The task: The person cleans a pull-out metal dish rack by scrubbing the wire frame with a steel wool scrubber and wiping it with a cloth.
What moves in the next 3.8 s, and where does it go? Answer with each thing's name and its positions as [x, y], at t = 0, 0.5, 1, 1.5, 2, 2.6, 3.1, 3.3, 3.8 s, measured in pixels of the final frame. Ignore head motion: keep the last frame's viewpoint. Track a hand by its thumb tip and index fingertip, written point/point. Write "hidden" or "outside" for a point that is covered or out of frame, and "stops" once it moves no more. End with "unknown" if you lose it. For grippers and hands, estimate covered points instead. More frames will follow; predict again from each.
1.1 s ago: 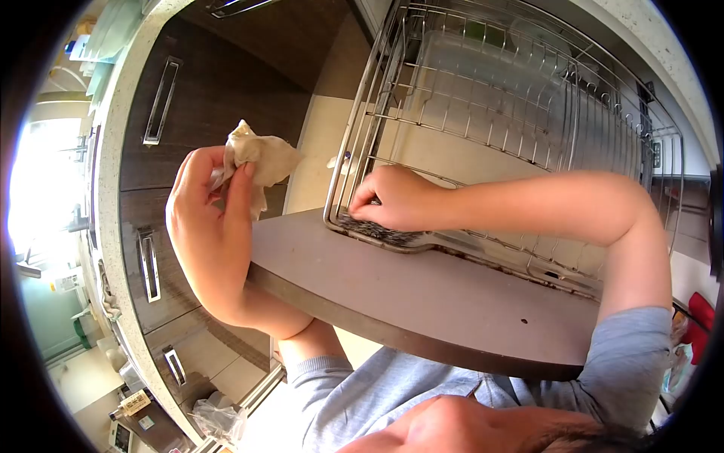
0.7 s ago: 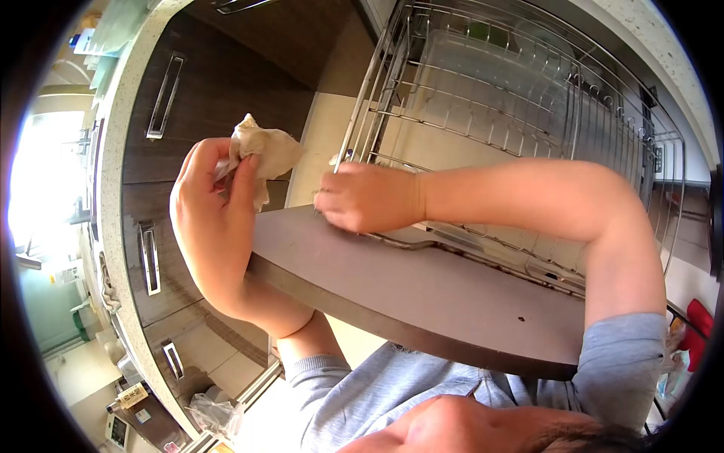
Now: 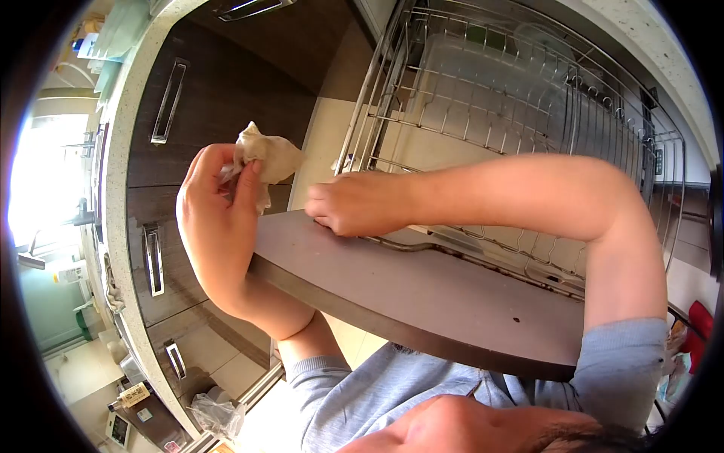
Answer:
crumpled beige cloth: [265, 160] [263, 158] [263, 157] [268, 158] [266, 154] [273, 159] [262, 152] [202, 144] [464, 213]
steel wool scrubber: [330, 230] hidden hidden hidden hidden [402, 54] [608, 191] [695, 320] [676, 356]
pull-out wire dish rack drawer: [503, 153] [503, 153] [503, 153] [503, 153] [503, 153] [503, 153] [503, 153] [604, 243] [616, 255]
left hand: [250, 165]/[242, 161] [249, 165]/[240, 162] [246, 169]/[235, 166] [249, 163]/[238, 162] [250, 161]/[240, 160] [253, 164]/[243, 162] [246, 155]/[235, 154] [191, 155]/[177, 155] [446, 238]/[396, 223]
right hand: [339, 221]/[333, 217] [356, 150]/[358, 146] [354, 170]/[353, 170] [381, 56]/[385, 55] [382, 44]/[386, 46] [383, 39]/[385, 33] [603, 182]/[599, 172] unknown

